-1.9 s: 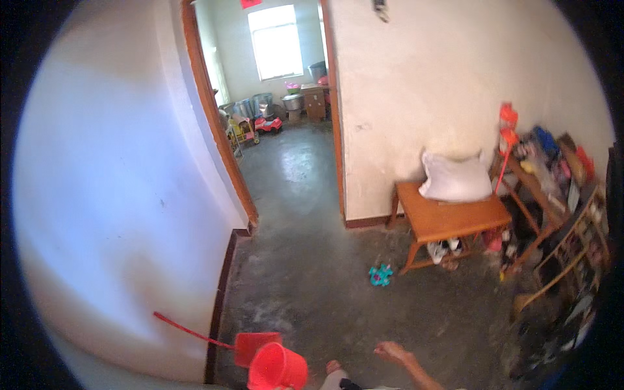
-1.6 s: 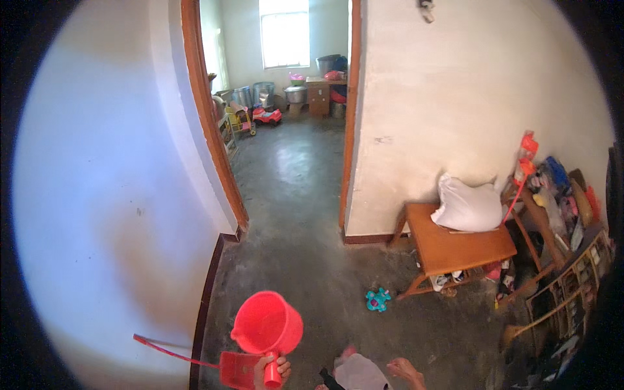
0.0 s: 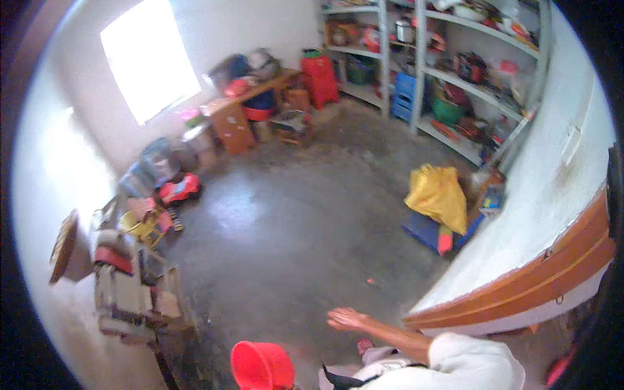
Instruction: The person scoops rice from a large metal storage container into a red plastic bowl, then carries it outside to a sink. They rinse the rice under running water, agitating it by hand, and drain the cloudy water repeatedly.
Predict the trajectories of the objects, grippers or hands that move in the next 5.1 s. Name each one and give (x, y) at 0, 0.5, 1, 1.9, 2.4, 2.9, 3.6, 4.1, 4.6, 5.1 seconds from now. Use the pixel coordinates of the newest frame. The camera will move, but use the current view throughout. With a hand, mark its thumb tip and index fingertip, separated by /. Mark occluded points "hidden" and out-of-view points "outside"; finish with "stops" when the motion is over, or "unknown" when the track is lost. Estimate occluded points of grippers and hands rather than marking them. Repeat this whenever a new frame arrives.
red plastic bowl with handle: (262, 368) (204, 264) (197, 197) (163, 179) (161, 169) (172, 147) (180, 140) (172, 146) stops
left hand: (262, 370)/(275, 373) (208, 273)/(216, 278) (193, 212)/(196, 214) (162, 188)/(168, 186) (162, 171)/(167, 171) (169, 149)/(172, 154) (139, 177)/(141, 177) (129, 183)/(131, 184) stops
right hand: (327, 325)/(328, 320) (309, 285)/(314, 286) (269, 214)/(274, 217) (215, 176)/(219, 180) (179, 165)/(182, 172) (173, 150)/(173, 157) (179, 143)/(177, 145) (172, 147)/(170, 150) stops

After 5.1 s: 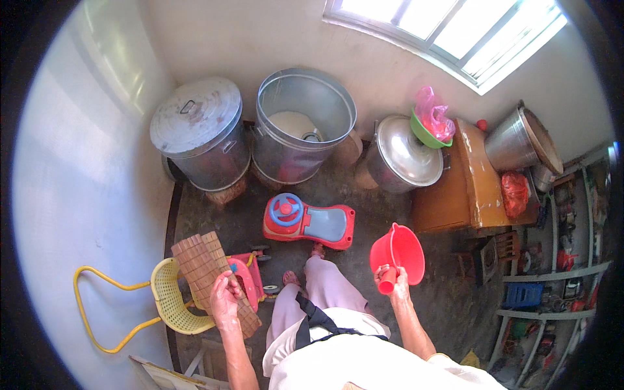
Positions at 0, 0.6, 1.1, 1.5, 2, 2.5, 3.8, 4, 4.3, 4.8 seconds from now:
red plastic bowl with handle: (397, 256) (399, 243) (402, 195) (401, 156) (407, 179) (384, 164) (394, 162) (384, 162) (388, 159) (391, 170)
round galvanized metal lid with handle: (196, 115) (196, 115) (196, 115) (196, 115) (196, 115) (199, 113) (188, 103) (190, 103) (195, 108) (197, 116)
left hand: (222, 278)/(227, 273) (218, 293)/(221, 288) (193, 196)/(195, 193) (182, 137)/(178, 135) (178, 123)/(174, 119) (184, 117)/(181, 118) (165, 99)/(160, 107) (166, 101)/(161, 108) (172, 105)/(168, 112) (174, 113)/(171, 117)
right hand: (397, 265)/(388, 265) (398, 250)/(389, 251) (398, 205)/(388, 206) (398, 166)/(387, 166) (406, 184)/(393, 182) (383, 171)/(372, 169) (389, 169)/(377, 166) (381, 169)/(368, 167) (384, 168)/(369, 166) (381, 179)/(371, 174)

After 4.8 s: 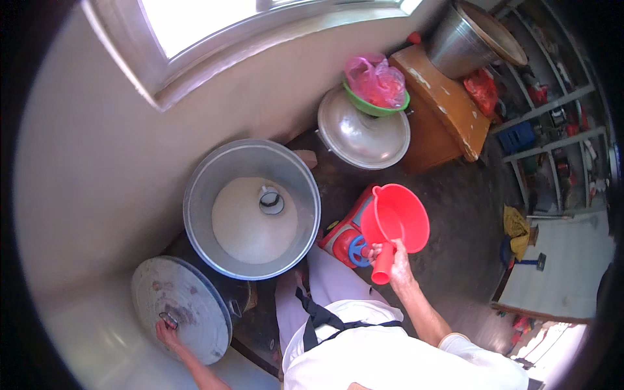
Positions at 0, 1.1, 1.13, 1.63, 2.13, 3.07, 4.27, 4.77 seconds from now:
red plastic bowl with handle: (395, 220) (375, 252) (375, 253) (373, 256) (374, 251) (379, 243) (380, 239) (386, 230)
white enamel mug: (271, 202) (271, 202) (271, 202) (267, 209) (246, 262) (241, 232) (242, 204) (240, 187)
left hand: (159, 317)/(162, 322) (263, 203)/(264, 197) (261, 204)/(261, 198) (263, 223)/(256, 218) (238, 252)/(236, 263) (227, 223)/(226, 232) (230, 203)/(231, 209) (244, 206)/(244, 204)
right hand: (392, 238)/(380, 243) (374, 273)/(368, 278) (374, 275)/(368, 279) (371, 276)/(366, 281) (373, 272)/(367, 275) (382, 258)/(373, 264) (384, 258)/(376, 263) (389, 252)/(378, 261)

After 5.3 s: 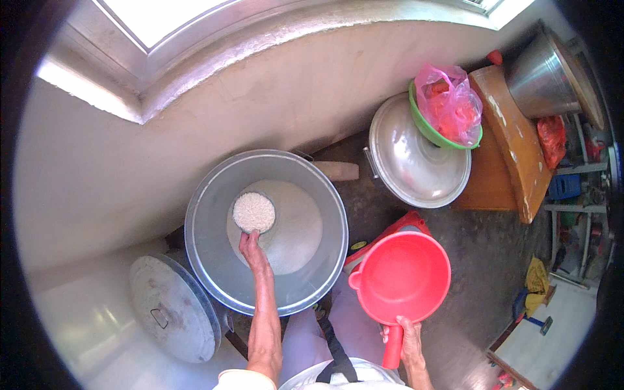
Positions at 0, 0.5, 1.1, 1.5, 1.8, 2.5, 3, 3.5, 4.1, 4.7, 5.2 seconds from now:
red plastic bowl with handle: (403, 279) (359, 283) (326, 275) (331, 272) (324, 272) (324, 271) (327, 272) (326, 273) (327, 277) (336, 295) (336, 299)
white enamel mug: (253, 213) (243, 238) (256, 277) (284, 278) (291, 274) (307, 277) (315, 273) (305, 277) (231, 228) (263, 248) (272, 209)
left hand: (254, 229)/(255, 225) (233, 262)/(234, 259) (232, 295)/(217, 303) (260, 294)/(242, 299) (280, 292)/(254, 287) (320, 301)/(304, 292) (325, 310)/(314, 299) (316, 308)/(301, 299) (222, 234)/(219, 239) (260, 244)/(259, 247) (266, 207)/(266, 214)
right hand: (400, 317)/(393, 316) (363, 332)/(364, 325) (340, 325)/(340, 313) (345, 324)/(340, 314) (340, 321)/(335, 313) (338, 320)/(337, 319) (341, 321)/(341, 321) (343, 322)/(342, 321) (354, 327)/(345, 316) (358, 343)/(354, 323) (359, 341)/(361, 320)

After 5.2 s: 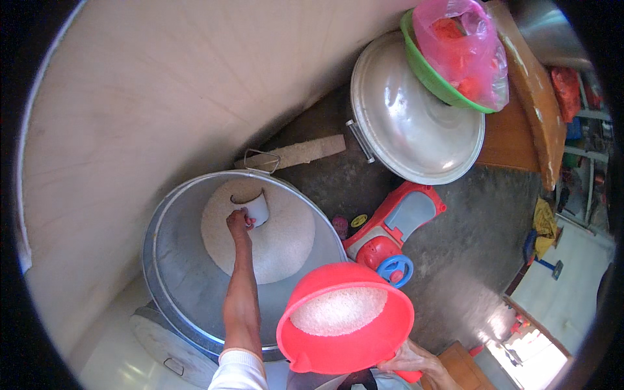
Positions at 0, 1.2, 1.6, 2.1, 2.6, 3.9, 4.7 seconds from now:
red plastic bowl with handle: (345, 318) (340, 301) (337, 304) (333, 312) (333, 315) (330, 310) (345, 312)
white enamel mug: (252, 209) (191, 353) (214, 371) outside (308, 364) (207, 295) (222, 225)
left hand: (244, 208)/(246, 216) (203, 388)/(207, 380) outside outside (317, 360)/(296, 361) (192, 313)/(198, 321) (210, 228)/(212, 231)
right hand: (378, 362)/(378, 338) (375, 346)/(371, 336) (373, 348)/(367, 337) (365, 352)/(361, 345) (363, 353)/(362, 350) (367, 355)/(360, 344) (378, 363)/(374, 343)

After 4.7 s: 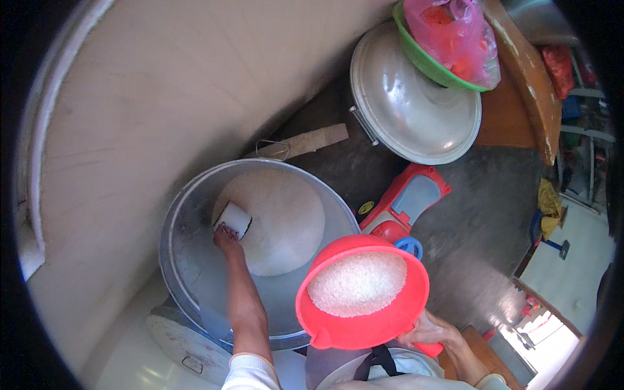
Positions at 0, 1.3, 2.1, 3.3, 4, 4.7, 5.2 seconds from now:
red plastic bowl with handle: (362, 292) (364, 290) (353, 284) (351, 283) (486, 289) (524, 299) (557, 293)
white enamel mug: (233, 220) (344, 368) (342, 353) hidden hidden hidden hidden
left hand: (221, 224)/(223, 227) (349, 377)/outside (329, 373)/(312, 386) (234, 250)/(232, 240) (502, 329)/(501, 315) (511, 334)/(508, 330) (545, 301)/(542, 298)
right hand: (397, 340)/(392, 321) (387, 329)/(390, 326) (375, 324)/(374, 320) (373, 328)/(375, 326) (454, 339)/(450, 337) (505, 324)/(506, 314) (544, 311)/(541, 311)

